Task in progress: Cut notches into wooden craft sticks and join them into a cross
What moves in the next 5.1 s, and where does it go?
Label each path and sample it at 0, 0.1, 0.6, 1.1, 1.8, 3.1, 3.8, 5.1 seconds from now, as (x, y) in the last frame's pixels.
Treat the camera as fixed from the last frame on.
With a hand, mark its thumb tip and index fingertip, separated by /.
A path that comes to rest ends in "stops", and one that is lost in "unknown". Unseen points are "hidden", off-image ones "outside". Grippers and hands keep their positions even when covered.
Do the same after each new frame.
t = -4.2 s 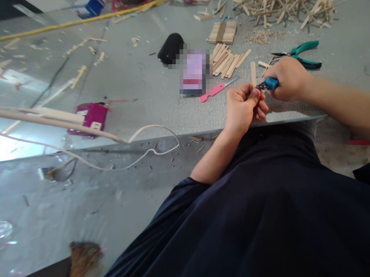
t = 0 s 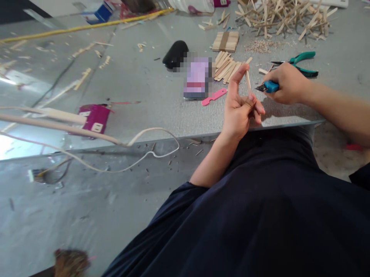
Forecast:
blue utility knife: (269, 87) (269, 87) (270, 89) (271, 87) (271, 90) (273, 92) (272, 91) (292, 54)
wooden craft stick: (250, 91) (251, 90) (255, 92) (256, 90) (256, 91) (261, 91) (258, 91) (259, 110)
left hand: (259, 81)/(239, 64) (261, 84)/(241, 64) (265, 91)/(247, 65) (263, 90)/(262, 95) (258, 85)/(252, 111) (271, 97)/(262, 109) (273, 98)/(253, 112) (251, 114)/(257, 114)
right hand: (263, 93)/(270, 93) (260, 97)/(271, 95) (258, 100)/(275, 94) (257, 100)/(275, 93) (258, 102)/(276, 93) (271, 103)/(280, 96) (259, 105)/(275, 95) (290, 67)/(293, 48)

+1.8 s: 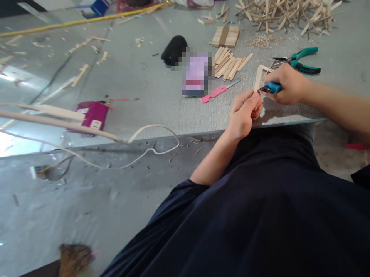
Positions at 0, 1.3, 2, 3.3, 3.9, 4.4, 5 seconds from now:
blue utility knife: (272, 88) (274, 89) (273, 88) (294, 49) (341, 54) (318, 97) (305, 103)
wooden craft stick: (257, 88) (261, 88) (259, 88) (259, 108) (254, 115) (258, 121) (260, 117)
left hand: (258, 82)/(253, 109) (272, 95)/(262, 107) (273, 95)/(254, 110) (251, 112)/(257, 112) (250, 110)/(251, 106) (265, 131)/(253, 119) (265, 123)/(254, 120)
right hand: (258, 100)/(277, 90) (272, 100)/(281, 93) (259, 103)/(276, 93) (291, 63)/(295, 44) (313, 62)/(322, 30) (277, 83)/(282, 72) (257, 106)/(263, 113)

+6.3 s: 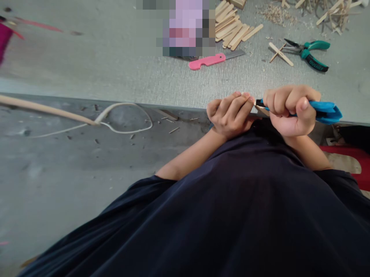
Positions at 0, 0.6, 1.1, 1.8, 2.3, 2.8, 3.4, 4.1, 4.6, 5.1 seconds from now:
blue utility knife: (298, 109) (301, 102) (299, 112) (301, 110) (306, 108) (303, 110) (302, 113) (295, 129) (301, 122) (306, 115)
left hand: (257, 118)/(250, 101) (253, 114)/(247, 101) (256, 114)/(247, 102) (255, 111)/(248, 103) (255, 112)/(249, 103) (255, 114)/(252, 102) (256, 114)/(251, 103) (254, 113)/(250, 103) (254, 111)/(253, 102) (251, 112)/(252, 105)
right hand: (321, 117)/(283, 115) (280, 85)/(285, 109) (314, 96)/(288, 115) (305, 66)/(288, 104) (333, 100)/(293, 110) (342, 100)/(290, 112) (327, 112)/(287, 115) (287, 113)/(278, 130) unknown

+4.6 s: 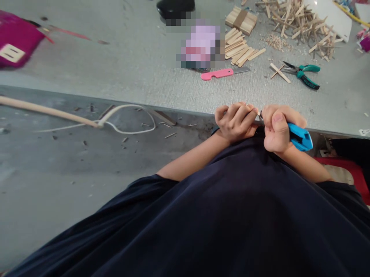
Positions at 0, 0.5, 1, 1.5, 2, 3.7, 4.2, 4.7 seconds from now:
blue utility knife: (298, 129) (302, 124) (306, 119) (302, 123) (303, 120) hidden (298, 116) (298, 124)
left hand: (254, 120)/(253, 112) (251, 120)/(253, 115) (254, 124)/(252, 114) (261, 140)/(254, 111) (256, 130)/(247, 118) (252, 129)/(244, 119) (253, 127)/(244, 117) (255, 130)/(245, 117)

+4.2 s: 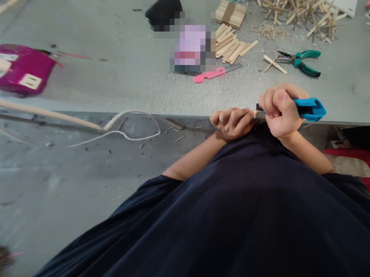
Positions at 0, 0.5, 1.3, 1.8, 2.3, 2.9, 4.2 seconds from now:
blue utility knife: (295, 109) (295, 117) (293, 112) (294, 113) (295, 103) (296, 92) (286, 100)
right hand: (271, 90)/(276, 112) (295, 103)/(285, 119) (286, 90)/(281, 116) (293, 92)/(288, 116) (273, 85)/(281, 107) (273, 77)/(276, 95) (273, 78)/(273, 107)

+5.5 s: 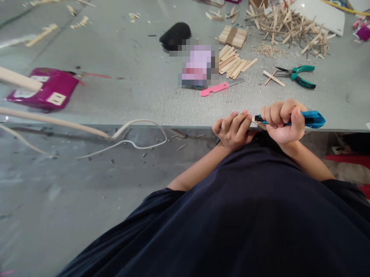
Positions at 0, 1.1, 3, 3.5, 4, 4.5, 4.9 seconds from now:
blue utility knife: (292, 119) (291, 116) (288, 118) (293, 121) (314, 120) (295, 117) (294, 118)
left hand: (258, 132)/(248, 117) (250, 128)/(245, 117) (256, 129)/(251, 118) (249, 125)/(254, 119) stops
right hand: (303, 104)/(285, 123) (296, 98)/(279, 119) (267, 113)/(273, 124) (284, 119)/(285, 129) (322, 104)/(308, 126) (302, 105)/(287, 123) (298, 105)/(286, 124)

